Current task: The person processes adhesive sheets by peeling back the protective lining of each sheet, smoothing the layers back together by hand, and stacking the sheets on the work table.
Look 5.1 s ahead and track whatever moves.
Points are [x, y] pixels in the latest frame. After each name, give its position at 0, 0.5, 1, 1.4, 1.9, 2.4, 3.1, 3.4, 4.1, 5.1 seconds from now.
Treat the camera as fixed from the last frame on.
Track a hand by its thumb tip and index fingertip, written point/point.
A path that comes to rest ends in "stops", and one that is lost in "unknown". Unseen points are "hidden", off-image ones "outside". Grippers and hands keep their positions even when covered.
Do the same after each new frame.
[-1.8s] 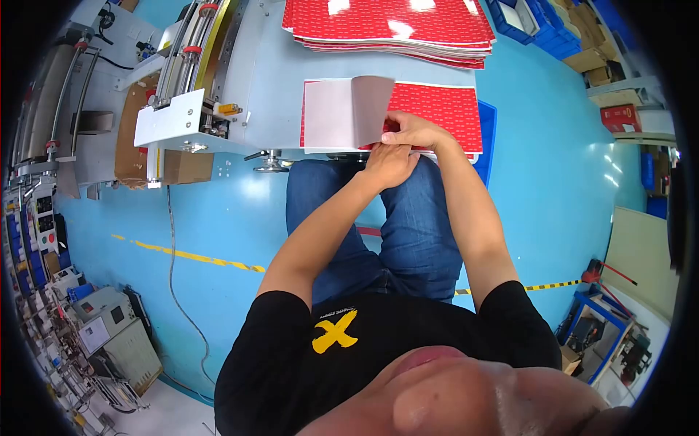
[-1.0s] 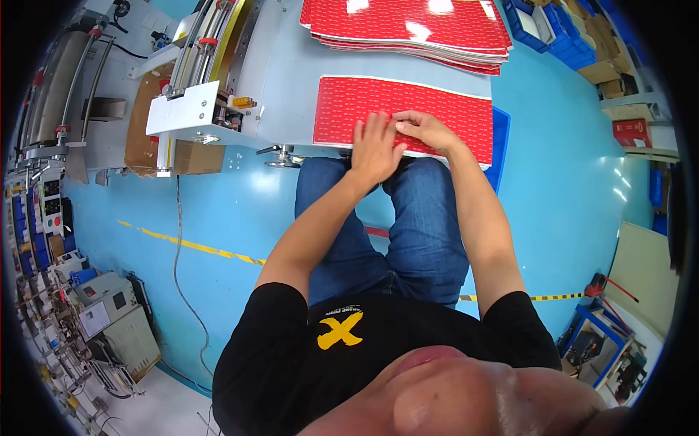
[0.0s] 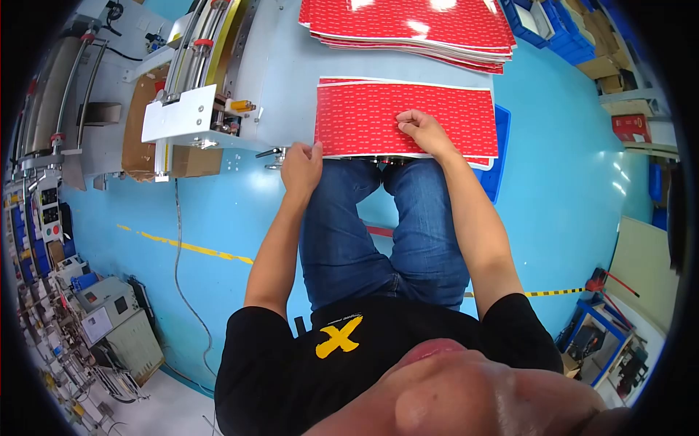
left hand: [318, 145]/[310, 151] [381, 123]/[373, 102] [400, 119]/[394, 88] [376, 107]/[366, 79] [352, 93]/[324, 76] [480, 164]/[477, 153] [478, 154]/[473, 151] [474, 155]/[469, 152] [472, 147]/[468, 149] [368, 79]/[396, 81]
right hand: [399, 125]/[397, 118] [477, 140]/[485, 130] [483, 147]/[486, 157] [480, 153]/[483, 163] [484, 148]/[484, 159] [485, 161]/[483, 158] [479, 157]/[477, 152] [477, 160]/[476, 156] [479, 154]/[479, 148] [487, 158]/[485, 153]

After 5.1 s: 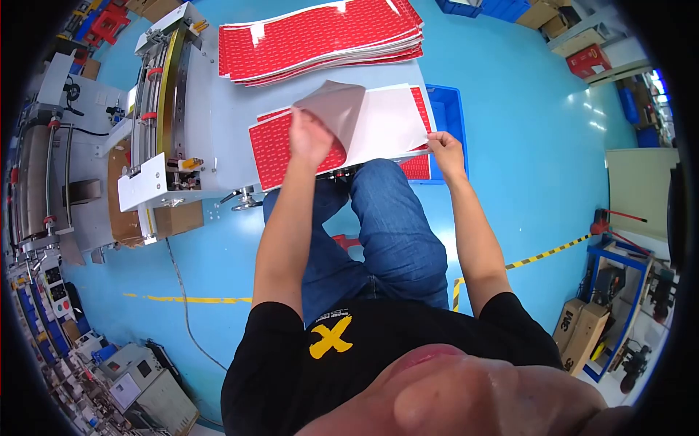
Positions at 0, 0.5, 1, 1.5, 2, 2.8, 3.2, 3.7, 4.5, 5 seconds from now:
red adhesive sheet with white backing: [318, 35] [318, 35] [318, 35] [318, 35] [332, 52] [347, 127] [348, 128] [345, 129] stops
left hand: [291, 107]/[317, 99] [328, 145]/[314, 127] [313, 139]/[292, 116] [272, 87]/[257, 62] [273, 115]/[279, 105] [281, 173]/[280, 170] [289, 180]/[289, 176] [286, 180]/[288, 176] [263, 181]/[264, 181] [359, 180]/[357, 163]
right hand: [430, 141]/[427, 137] [411, 136]/[415, 121] [380, 121]/[392, 95] [387, 119]/[402, 95] [390, 120]/[403, 98] [325, 155]/[323, 147] [290, 174]/[294, 169] [286, 181]/[292, 174] [415, 122]/[413, 124] [374, 126]/[371, 123]

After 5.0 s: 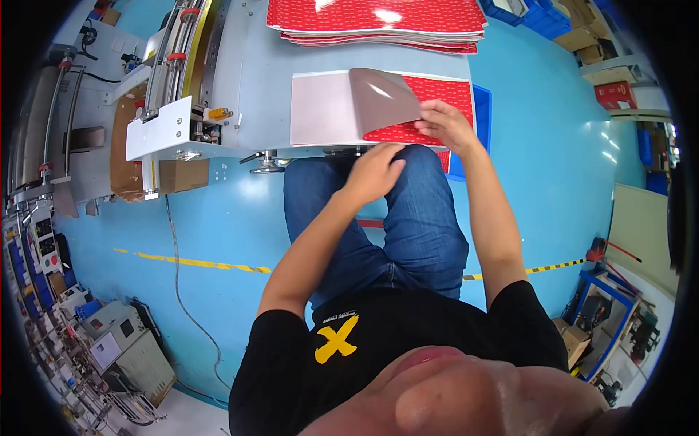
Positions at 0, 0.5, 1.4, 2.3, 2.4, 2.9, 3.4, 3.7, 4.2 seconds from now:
red adhesive sheet with white backing: [382, 109] [383, 98] [388, 111] stops
left hand: [402, 163]/[401, 146] [409, 140]/[400, 119] [345, 111]/[319, 88] [468, 139]/[462, 133] [467, 137]/[461, 134] [295, 96]/[304, 91] [414, 95]/[434, 106] [381, 123]/[367, 98] [344, 119]/[324, 91]
right hand: [424, 112]/[420, 107] [384, 120]/[377, 107] [468, 127]/[471, 125] [467, 141]/[464, 141] [467, 140]/[463, 141] [479, 142]/[476, 141] [483, 142]/[480, 139] [493, 144]/[494, 138] [422, 106]/[429, 81]

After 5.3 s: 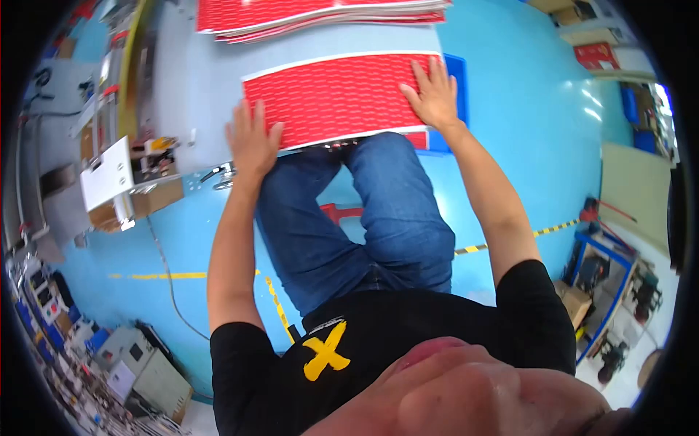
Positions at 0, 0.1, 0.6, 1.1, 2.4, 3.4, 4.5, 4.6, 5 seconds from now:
red adhesive sheet with white backing: [322, 5] [322, 5] [322, 5] [322, 5] outside [344, 85] [344, 85] [345, 86] [343, 93]
left hand: [279, 123]/[255, 99] [281, 127]/[256, 104] [277, 128]/[246, 106] [227, 44]/[216, 19] [203, 24]/[183, 35] [260, 148]/[264, 146] [276, 152]/[281, 148] [276, 152]/[280, 149] [251, 153]/[254, 156]
right hand: [403, 86]/[418, 62] [407, 85]/[421, 62] [388, 88]/[398, 58] [399, 87]/[411, 60] unknown

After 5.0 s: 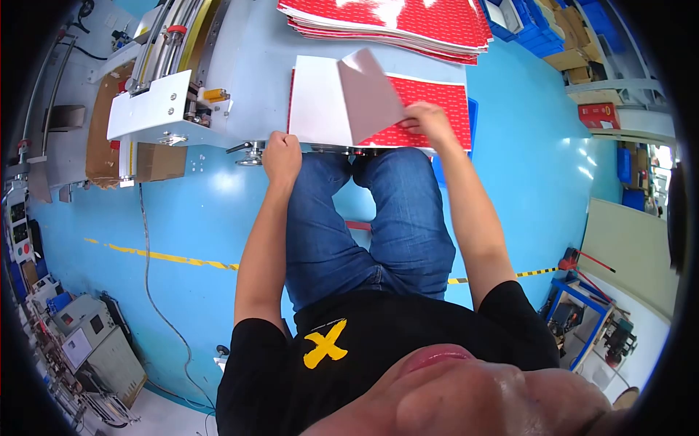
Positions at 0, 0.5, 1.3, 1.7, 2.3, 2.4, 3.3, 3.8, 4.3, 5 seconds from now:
red adhesive sheet with white backing: [377, 107] [383, 108] [378, 94] [377, 97] [391, 108] [381, 105] [387, 108] [401, 109] [394, 108] [390, 104]
left hand: [288, 136]/[287, 141] [284, 132]/[281, 133] [390, 132]/[375, 105] [350, 97]/[324, 75] [329, 88]/[306, 64] [326, 87]/[304, 64] [458, 146]/[452, 140] [307, 83]/[316, 79] [412, 106]/[415, 111] [347, 112]/[334, 81]
right hand: [408, 109]/[403, 111] [472, 126]/[469, 127] [403, 116]/[395, 107] [396, 123]/[390, 117] [420, 126]/[417, 122] [456, 133]/[455, 129] [455, 147]/[452, 145] [472, 153]/[469, 152] [474, 155]/[472, 152] [417, 111]/[427, 85]

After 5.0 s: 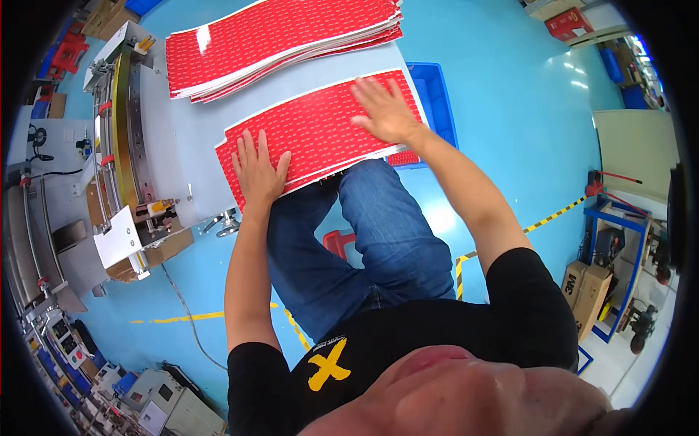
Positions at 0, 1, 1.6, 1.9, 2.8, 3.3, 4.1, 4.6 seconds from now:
red adhesive sheet with white backing: [282, 36] [282, 36] [278, 30] [271, 46] [323, 124] [329, 124] [319, 122] [326, 127]
left hand: [286, 154]/[260, 130] [244, 127]/[215, 108] [196, 100]/[189, 112] [196, 140]/[195, 134] [259, 199]/[259, 192] [263, 197]/[268, 193] [241, 194]/[246, 193] [238, 198]/[243, 200]
right hand: [355, 119]/[355, 86] [384, 107]/[394, 79] [392, 116]/[399, 92] [405, 121]/[412, 98] [264, 197]/[262, 187] [259, 205]/[267, 192] [354, 109]/[351, 113] [439, 100]/[436, 102]

